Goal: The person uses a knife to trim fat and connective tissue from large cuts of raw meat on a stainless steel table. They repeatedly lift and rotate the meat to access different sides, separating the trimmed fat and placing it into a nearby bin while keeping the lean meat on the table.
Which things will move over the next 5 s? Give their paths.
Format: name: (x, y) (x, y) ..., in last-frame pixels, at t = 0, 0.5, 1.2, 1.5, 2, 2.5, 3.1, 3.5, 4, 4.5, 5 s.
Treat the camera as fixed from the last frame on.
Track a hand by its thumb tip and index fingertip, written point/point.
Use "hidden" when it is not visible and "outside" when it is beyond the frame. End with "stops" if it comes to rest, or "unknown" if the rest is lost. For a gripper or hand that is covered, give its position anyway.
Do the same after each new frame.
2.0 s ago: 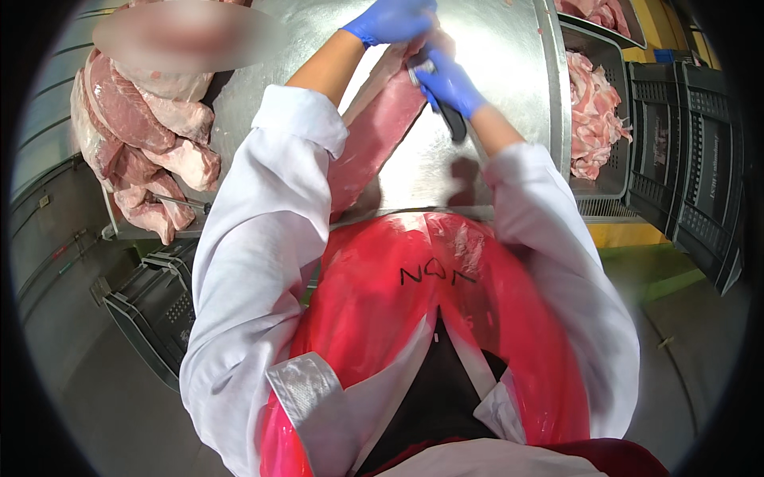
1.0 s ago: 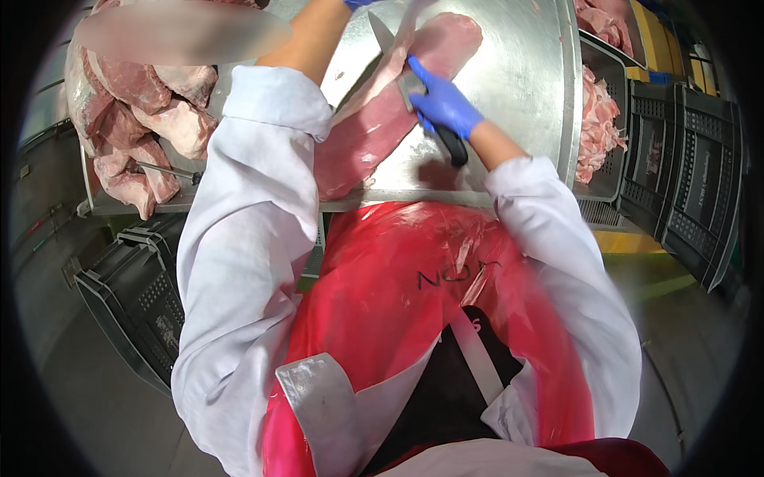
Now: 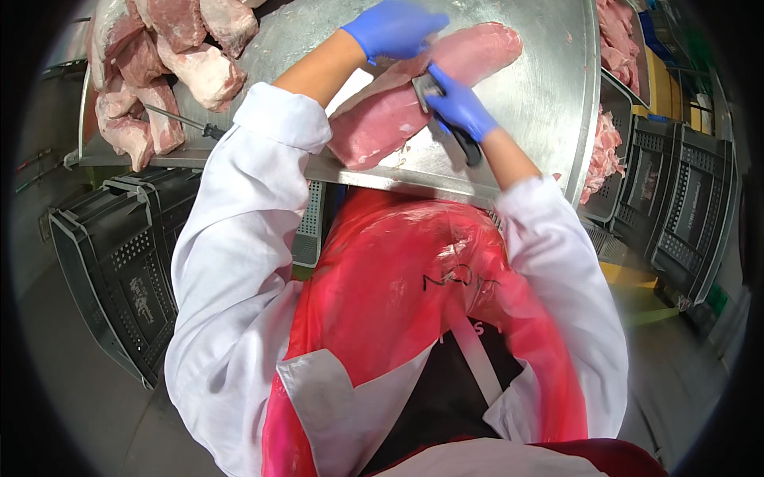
large black-handled knife: (426, 93) (416, 137) (349, 139) (413, 106) (386, 185) (448, 51) (468, 15) (448, 59) (475, 109) (479, 107) (525, 173)
lean pink pork loin: (412, 95) (404, 88) (398, 89) (398, 89) (398, 89) (398, 89) (397, 81) (395, 82) (404, 86) (410, 88) (412, 95)
long strip of fatty trimming: (394, 69) (363, 60) (196, 129) (228, 197) (180, 244) hidden hidden hidden hidden hidden hidden
left hand: (414, 37)/(426, 26) (375, 12)/(377, 4) (140, 149)/(125, 122) (168, 260)/(164, 257) (118, 287)/(107, 278) (270, 195)/(254, 171) (370, 117)/(361, 77) (408, 78)/(390, 52) (397, 74)/(382, 52) (422, 96)/(411, 77) (423, 94)/(414, 78)
right hand: (430, 103)/(431, 70) (428, 138)/(414, 97) (361, 147)/(335, 111) (421, 120)/(396, 80) (398, 185)/(361, 160) (445, 62)/(449, 34) (464, 15)/outside (453, 66)/(447, 35) (486, 121)/(468, 89) (489, 120)/(479, 85) (548, 196)/(533, 162)

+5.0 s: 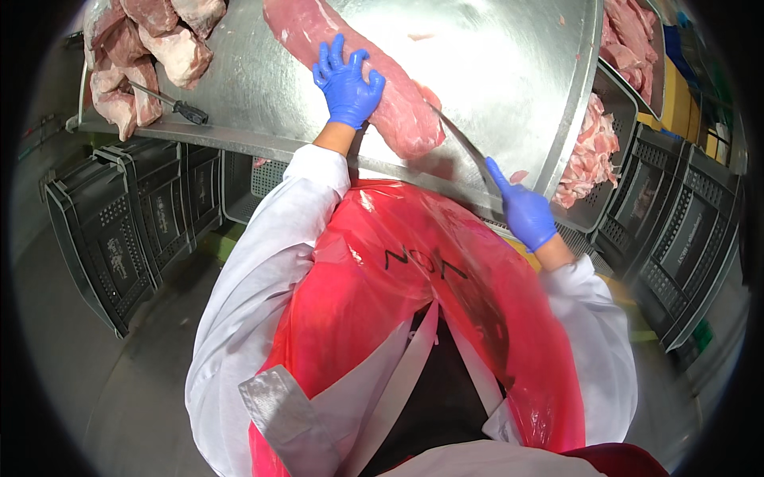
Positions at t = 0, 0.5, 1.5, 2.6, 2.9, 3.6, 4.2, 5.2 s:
large black-handled knife: (482, 167) (446, 142) (506, 144) (477, 107) (322, 34) (438, 11) (391, 103) (538, 194)
lean pink pork loin: (356, 74) (342, 72) (305, 40) (305, 40) (278, 27) (376, 24) (432, 33) (419, 37)
left hand: (375, 72)/(367, 56) (393, 116)/(386, 96) (399, 48)/(390, 28) (220, 154)/(215, 153) (206, 97)/(197, 75) (307, 31)/outside (313, 45)/(307, 22) (429, 39)/(418, 14)
right hand: (508, 197)/(493, 156) (458, 163)/(451, 122) (498, 178)/(514, 140) (476, 146)/(495, 104) (317, 44)/(330, 30) (434, 6)/(442, 12) (397, 121)/(407, 116) (527, 212)/(534, 199)

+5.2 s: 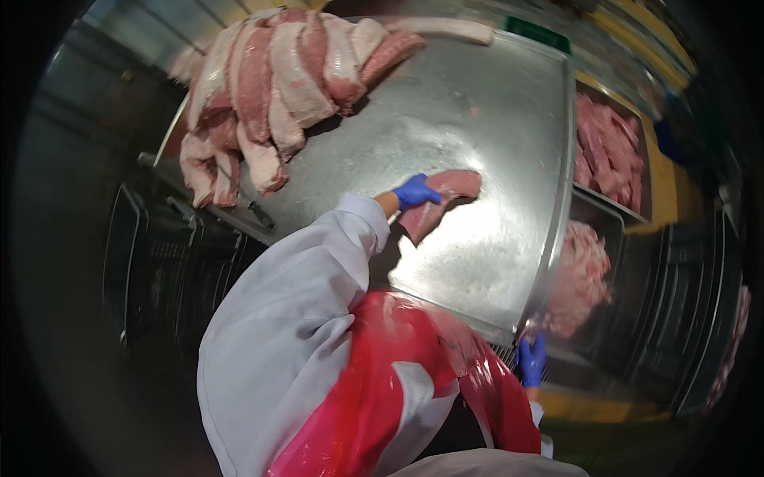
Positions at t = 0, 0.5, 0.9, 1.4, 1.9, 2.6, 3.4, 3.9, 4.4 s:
large black-handled knife: (534, 322) (531, 277) (523, 295) (516, 315) (521, 310) (511, 270) (435, 168) (429, 184) (416, 208)
lean pink pork loin: (439, 198) (621, 99) hidden hidden hidden hidden hidden hidden hidden
pork loin with fat cap: (298, 74) (284, 67) (294, 78) (306, 115) (363, 193) (384, 179) (403, 177) (398, 181) (383, 202)
left hand: (444, 199)/(439, 179) (347, 74)/(302, 77) (317, 93)/(283, 97) (334, 128)/(291, 125) (389, 190)/(347, 163) (390, 132)/(390, 129) (422, 139)/(417, 115) (422, 144)/(420, 121) (400, 181)/(406, 160)
right hand: (524, 339)/(530, 327) (523, 298)/(533, 284) (510, 316)/(520, 306) (503, 336)/(511, 325) (509, 331)/(514, 324) (501, 290)/(504, 283) (430, 139)/(443, 123) (426, 182)/(439, 160) (412, 202)/(424, 176)

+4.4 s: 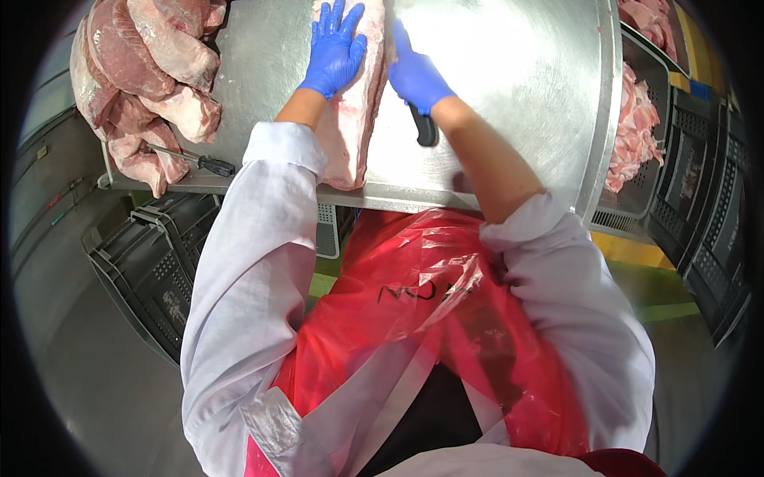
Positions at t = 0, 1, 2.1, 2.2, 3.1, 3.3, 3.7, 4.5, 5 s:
large black-handled knife: (403, 66) (564, 222) (595, 156) (598, 155) (557, 84) outside (485, 4) (555, 75) outside
pork loin with fat cap: (349, 86) (332, 68) (336, 51) (334, 51) (423, 45) (421, 39) (418, 46) (406, 52) (413, 46)
left hand: (365, 37)/(363, 6) (344, 32)/(325, 7) outside outside outside outside outside outside outside
right hand: (394, 59)/(400, 19) (546, 253)/(577, 217) (588, 188)/(606, 153) (589, 191)/(606, 156) (548, 75)/(565, 45) outside (487, 14)/outside (563, 93)/(555, 42) outside

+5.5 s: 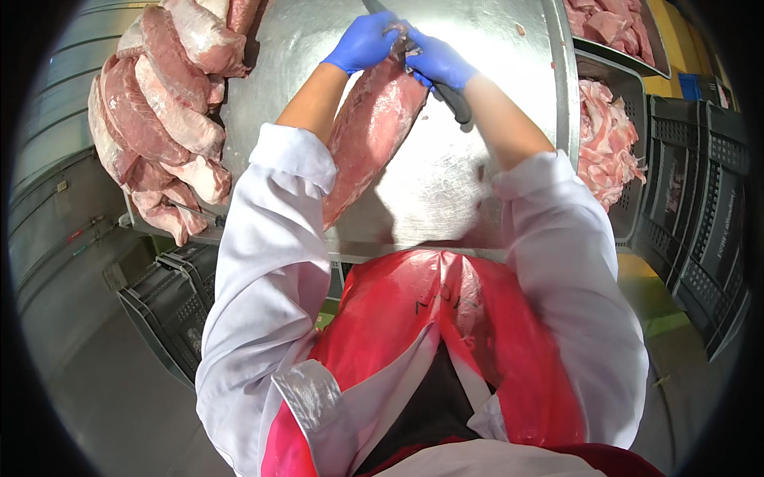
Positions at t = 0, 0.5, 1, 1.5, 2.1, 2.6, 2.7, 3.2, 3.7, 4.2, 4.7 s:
large black-handled knife: (412, 57) (425, 124) (412, 70) (378, 118) (393, 216) (338, 204) (345, 213) (304, 218) (313, 270) (444, 197) (476, 201)
pork loin with fat cap: (374, 129) (365, 136) (363, 130) (353, 142) (339, 158) (351, 144) (352, 142) (345, 143) (356, 125) stops
small pink meat scrap: (399, 33) (351, 53) (331, 46) (331, 46) (331, 46) (331, 46) (331, 46) (331, 46) (331, 46) (331, 46) (233, 192)
long strip of meaty trimming: hidden hidden hidden (357, 79) (245, 150) (283, 177) (282, 188) (233, 238) (203, 292) hidden hidden
left hand: (398, 32)/(395, 25) (338, 27)/(342, 25) (354, 81)/(355, 71) (351, 57)/(353, 47) (195, 157)/(187, 143) (291, 171)/(292, 152) (290, 174)/(292, 162) (222, 220)/(220, 201) (179, 311)/(163, 293) (325, 71)/(323, 46) (238, 190)/(232, 186)
right hand: (410, 63)/(402, 34) (440, 137)/(415, 95) (406, 75)/(412, 43) (376, 124)/(374, 92) (406, 231)/(385, 190) (337, 207)/(326, 170) (346, 220)/(335, 183) (299, 223)/(289, 186) (330, 273)/(296, 254) (452, 226)/(454, 169) (480, 230)/(489, 183)

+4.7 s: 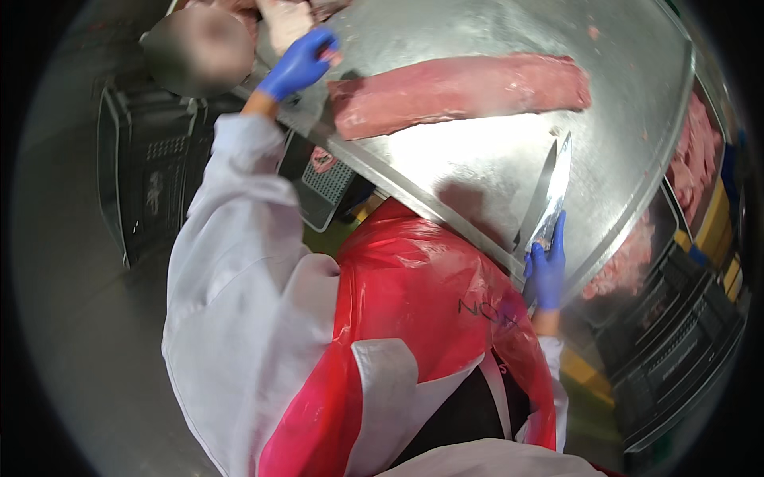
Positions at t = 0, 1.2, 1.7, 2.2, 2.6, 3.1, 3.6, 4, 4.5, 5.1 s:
large black-handled knife: (547, 221) (381, 145) (412, 168) (542, 59) (530, 113) (497, 93) (529, 178) (480, 89) (477, 125) (482, 131)
pork loin with fat cap: (460, 91) (431, 92) (422, 94) (440, 91) (469, 101) (463, 95) (463, 95) (477, 99) (460, 96) (450, 121)
small pink meat scrap: hidden (334, 99) (272, 135) hidden hidden hidden hidden hidden hidden hidden
left hand: (335, 57)/(332, 49) (332, 94)/(328, 94) (266, 126)/(265, 131) (374, 117)/(373, 81) (458, 153)/(464, 118) (395, 154)/(386, 130) (432, 77)/(422, 69) (453, 71)/(453, 75) (431, 73)/(434, 79) (429, 75)/(432, 72)
right hand: (536, 246)/(564, 214) (383, 158)/(375, 121) (436, 181)/(405, 141) (541, 67)/(545, 35) (522, 126)/(533, 81) (501, 90)/(480, 67) (534, 220)/(542, 163) (493, 104)/(471, 69) (492, 140)/(468, 101) (499, 141)/(470, 108)

